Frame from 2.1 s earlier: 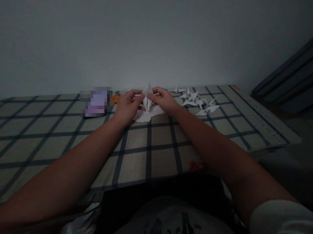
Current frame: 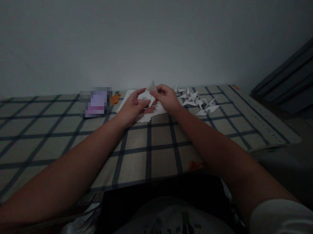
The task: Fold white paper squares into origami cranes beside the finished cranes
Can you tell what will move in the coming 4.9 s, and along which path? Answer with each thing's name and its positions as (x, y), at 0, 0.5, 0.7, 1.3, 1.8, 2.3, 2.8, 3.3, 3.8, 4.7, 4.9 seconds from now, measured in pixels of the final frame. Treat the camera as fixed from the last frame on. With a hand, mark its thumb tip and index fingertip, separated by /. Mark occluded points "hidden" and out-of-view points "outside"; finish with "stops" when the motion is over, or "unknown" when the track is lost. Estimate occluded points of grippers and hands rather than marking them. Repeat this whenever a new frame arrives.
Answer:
partly folded white paper crane: (152, 95) (152, 93) (152, 93) (153, 94) (152, 95) (149, 96) (147, 100) (149, 104) (150, 106) (146, 100) (145, 101)
left hand: (151, 102)/(147, 90) (151, 104)/(149, 95) (151, 104)/(148, 95) (152, 106)/(149, 93) (152, 105)/(150, 93) (147, 97)/(144, 89) (146, 96)/(145, 98) (149, 99)/(147, 103) (152, 103)/(148, 107) (147, 99)/(141, 88) (146, 99)/(141, 86)
right hand: (148, 90)/(153, 93) (149, 89)/(155, 93) (149, 89)/(155, 93) (150, 89)/(156, 93) (149, 91)/(155, 94) (147, 94)/(149, 95) (147, 96)/(151, 97) (147, 95)/(150, 98) (148, 90)/(155, 100) (147, 99)/(147, 89) (146, 98)/(148, 99)

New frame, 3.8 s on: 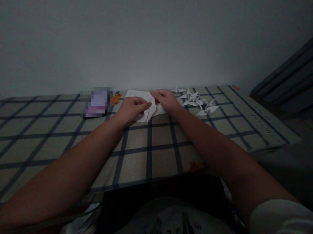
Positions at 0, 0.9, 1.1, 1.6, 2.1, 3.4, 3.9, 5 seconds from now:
partly folded white paper crane: (151, 106) (146, 100) (146, 101) (146, 93) (147, 93) (146, 95) (146, 96) (146, 100)
left hand: (152, 103)/(149, 108) (147, 99)/(142, 89) (147, 99)/(141, 86) (145, 96)/(140, 86) (147, 97)/(145, 91) (142, 97)/(144, 90) (144, 96)/(144, 91) (145, 98)/(141, 88)
right hand: (149, 90)/(155, 100) (148, 99)/(148, 89) (147, 98)/(149, 99) (147, 95)/(151, 98) (147, 99)/(148, 97) (151, 97)/(146, 90) (150, 97)/(146, 91) (149, 96)/(150, 81)

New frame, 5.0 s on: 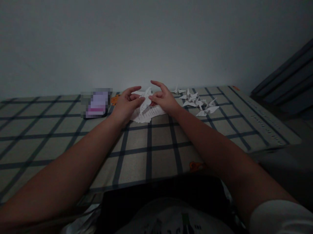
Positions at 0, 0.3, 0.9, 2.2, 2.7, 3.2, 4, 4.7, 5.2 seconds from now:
partly folded white paper crane: (146, 100) (146, 100) (144, 102) (146, 99) (146, 98) (147, 104) (144, 97) (141, 96) (140, 95)
left hand: (145, 99)/(141, 88) (146, 98)/(147, 100) stops
right hand: (149, 97)/(150, 82) (149, 95)/(149, 85) (147, 100)/(147, 101) (148, 96)/(147, 96) (148, 98)/(149, 99) (148, 99)/(151, 103) (145, 101)/(150, 107) (145, 102)/(148, 106) (149, 99)/(151, 102)

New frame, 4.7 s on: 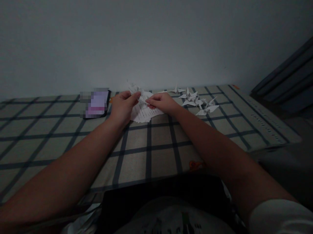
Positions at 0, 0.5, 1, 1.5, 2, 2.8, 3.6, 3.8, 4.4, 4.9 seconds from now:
partly folded white paper crane: (140, 96) (139, 94) (139, 96) (144, 100) (146, 98) stops
left hand: (140, 94)/(137, 98) (141, 95)/(137, 96) (139, 92)/(134, 96) (144, 96)/(140, 98) (144, 94)/(140, 100) (145, 99)/(143, 101) (144, 99)/(143, 99) (144, 99)/(144, 100) (145, 100)/(144, 102) (146, 99)/(144, 102)
right hand: (145, 101)/(147, 105) (148, 99)/(150, 102) (149, 98)/(151, 101) (145, 99)/(151, 104) (146, 97)/(152, 102) (146, 103)/(147, 101) (146, 101)/(147, 97) (146, 104)/(145, 98) (146, 102)/(146, 101) (147, 99)/(148, 102)

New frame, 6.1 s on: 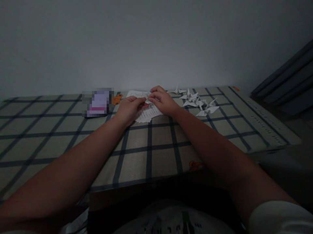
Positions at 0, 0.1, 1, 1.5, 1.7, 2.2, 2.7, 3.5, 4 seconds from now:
partly folded white paper crane: (147, 98) (147, 98) (145, 96) (144, 95) (143, 94) (143, 95) (143, 95) (141, 94) (141, 94)
left hand: (147, 99)/(145, 101) (149, 100)/(147, 100) (148, 99)/(145, 100) (146, 98)/(143, 100) (147, 97)/(146, 97) (146, 96)/(142, 97) (145, 95)/(140, 97) (143, 94)/(138, 96) (144, 96)/(134, 97)
right hand: (149, 99)/(148, 101) (149, 99)/(149, 100) (147, 97)/(149, 99) (147, 99)/(149, 97) (147, 99)/(148, 99) (147, 98)/(148, 99) (146, 97)/(150, 95) (147, 96)/(151, 97) (148, 95)/(151, 94)

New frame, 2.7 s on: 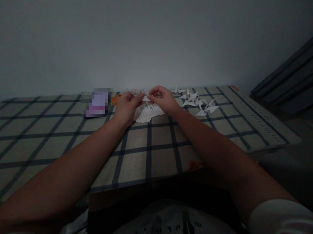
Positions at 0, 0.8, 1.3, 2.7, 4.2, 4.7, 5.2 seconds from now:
left hand: (145, 94)/(139, 97) (143, 94)/(138, 96) (143, 96)/(133, 97) (144, 96)/(138, 93) (138, 89)/(136, 96) (143, 93)/(136, 92) (145, 96)/(139, 93)
right hand: (146, 97)/(150, 95) (147, 96)/(150, 97) (147, 95)/(151, 94) (148, 99)/(151, 92) (145, 98)/(150, 104) stops

